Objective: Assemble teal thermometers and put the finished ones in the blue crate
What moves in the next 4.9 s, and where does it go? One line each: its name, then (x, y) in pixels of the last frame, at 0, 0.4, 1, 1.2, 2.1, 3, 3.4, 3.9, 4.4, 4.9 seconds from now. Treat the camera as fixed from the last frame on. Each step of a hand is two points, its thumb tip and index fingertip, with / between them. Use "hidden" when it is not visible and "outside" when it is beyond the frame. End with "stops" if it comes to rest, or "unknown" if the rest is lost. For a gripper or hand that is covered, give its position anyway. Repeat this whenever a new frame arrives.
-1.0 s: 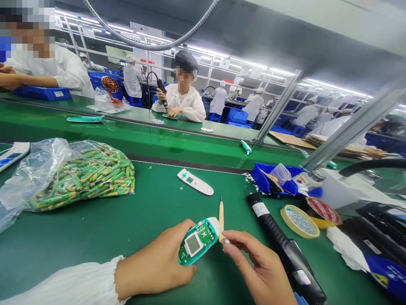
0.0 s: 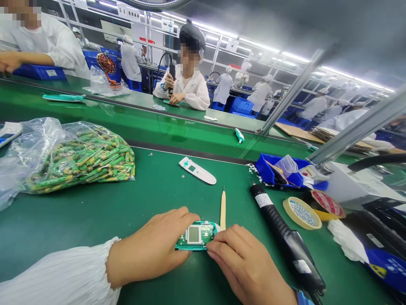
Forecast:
teal thermometer body with circuit board: (193, 236) (193, 237) (195, 238) (196, 238) (199, 236) (201, 234) (202, 233) (202, 237) (204, 235) (193, 227)
left hand: (186, 244)/(203, 227) (187, 247)/(201, 232) (194, 249)/(202, 238) (196, 251)/(201, 241) (206, 242)/(198, 241) (207, 240)/(200, 237) (208, 237)/(204, 233) (207, 250)/(205, 232) (201, 242)/(205, 233) (196, 236)/(196, 218)
right hand: (217, 247)/(206, 251) (216, 247)/(207, 252) (215, 247)/(206, 252) (219, 248)/(208, 252) (218, 248)/(211, 254) (235, 239)/(229, 231) (227, 235)/(220, 214) (223, 234)/(221, 216) (220, 232)/(219, 218) (238, 217)/(224, 204)

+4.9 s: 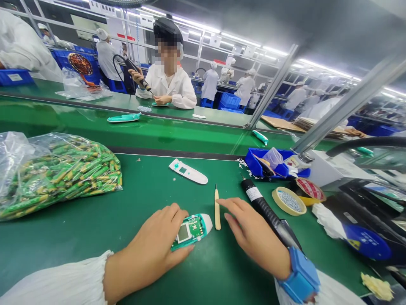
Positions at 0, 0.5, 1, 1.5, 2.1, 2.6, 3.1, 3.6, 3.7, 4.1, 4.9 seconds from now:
teal thermometer body with circuit board: (187, 231) (193, 227) stops
wooden-handled pick tool: (217, 208) (224, 218) (241, 217) (238, 218) (235, 220) (234, 217) (232, 215) (235, 213) (235, 213) (236, 226) (234, 218)
left hand: (190, 240)/(190, 221) (185, 239)/(198, 236) (189, 239)/(200, 235) (196, 278)/(200, 236) (195, 272)/(200, 234) (196, 259)/(200, 234) (193, 269)/(199, 235) (182, 245)/(200, 236) (183, 244)/(200, 236) (193, 266)/(199, 237) (178, 236)/(200, 236)
right hand: (230, 215)/(216, 203) (233, 218)/(227, 223) (234, 230)/(231, 229) unknown

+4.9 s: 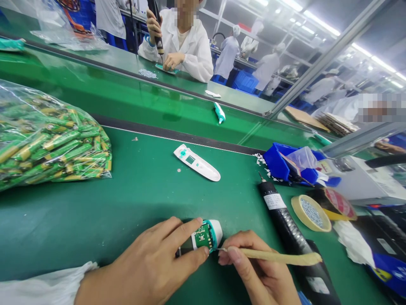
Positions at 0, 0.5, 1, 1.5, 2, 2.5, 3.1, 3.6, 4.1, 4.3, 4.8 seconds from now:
wooden-handled pick tool: (273, 257) (266, 247) (264, 249) (252, 238) (250, 240) (249, 245) (257, 231) (260, 240) (259, 232) (255, 225) (252, 223)
left hand: (180, 254)/(207, 252) (181, 262)/(205, 252) (174, 254)/(206, 251) (191, 257)/(205, 231) (197, 258)/(202, 237) (192, 256)/(199, 244) (188, 257)/(201, 238) (186, 253)/(199, 226) (183, 251)/(199, 222) (185, 250)/(199, 221) (188, 250)/(198, 223)
right hand: (232, 246)/(223, 256) (228, 244)/(222, 255) (225, 244)/(219, 259) (229, 237)/(221, 251) (218, 244)/(212, 258) (218, 246)/(214, 261) (219, 228)/(215, 232) (223, 228)/(215, 235) (222, 225)/(215, 232) (221, 222)/(214, 231) (216, 221)/(212, 233)

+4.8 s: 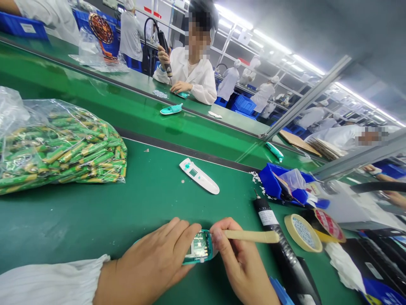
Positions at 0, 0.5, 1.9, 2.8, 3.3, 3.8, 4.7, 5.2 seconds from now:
teal thermometer body with circuit board: (195, 248) (194, 247) (183, 245) (264, 279) (352, 299) (378, 297) (382, 290) hidden
white thermometer front cover: (199, 176) (199, 176) (199, 176) outside outside outside outside outside
wooden-handled pick tool: (247, 236) (246, 241) (247, 220) stops
left hand: (189, 256)/(199, 230) (184, 261)/(199, 227) (175, 259)/(187, 233) outside/(275, 266) outside/(359, 303) outside/(376, 303) outside/(385, 303) unknown
right hand: (216, 229)/(212, 241) (214, 232)/(206, 240) (251, 211)/(235, 198) outside/(323, 296) unknown

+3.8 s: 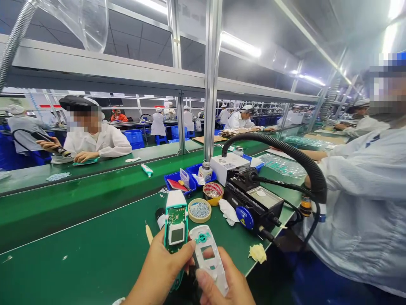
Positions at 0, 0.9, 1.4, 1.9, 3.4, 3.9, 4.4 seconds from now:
teal thermometer body with circuit board: (176, 236) (197, 225) hidden hidden hidden hidden (52, 256)
white thermometer front cover: (209, 260) (227, 256) (282, 245) (315, 239) (331, 271) (84, 267) (54, 255)
left hand: (199, 237)/(189, 238) (217, 234)/(208, 230) unknown
right hand: (201, 259)/(200, 254) (227, 240)/(219, 227) unknown

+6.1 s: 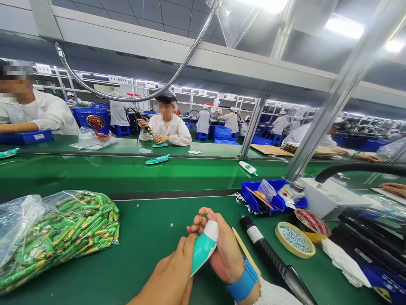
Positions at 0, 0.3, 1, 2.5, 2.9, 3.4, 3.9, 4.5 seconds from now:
teal thermometer body with circuit board: (202, 249) (201, 245) (209, 257) (187, 254) (188, 257) (185, 257) (186, 259) (185, 252)
white thermometer front cover: (207, 256) (206, 253) (213, 265) (179, 256) (179, 260) (177, 259) (178, 261) (186, 256)
left hand: (189, 268)/(201, 240) (189, 268)/(200, 238) (205, 280)/(199, 246) (177, 221)/(194, 272) (176, 224)/(191, 280) (176, 225)/(188, 281) (179, 223)/(188, 284) (195, 241)/(194, 232)
right hand: (209, 208)/(203, 211) (215, 204)/(203, 212) (226, 211)/(211, 229) (202, 219)/(185, 217) (192, 235)/(182, 222) (190, 237)/(179, 222) (191, 241)/(179, 227) (199, 215)/(180, 231)

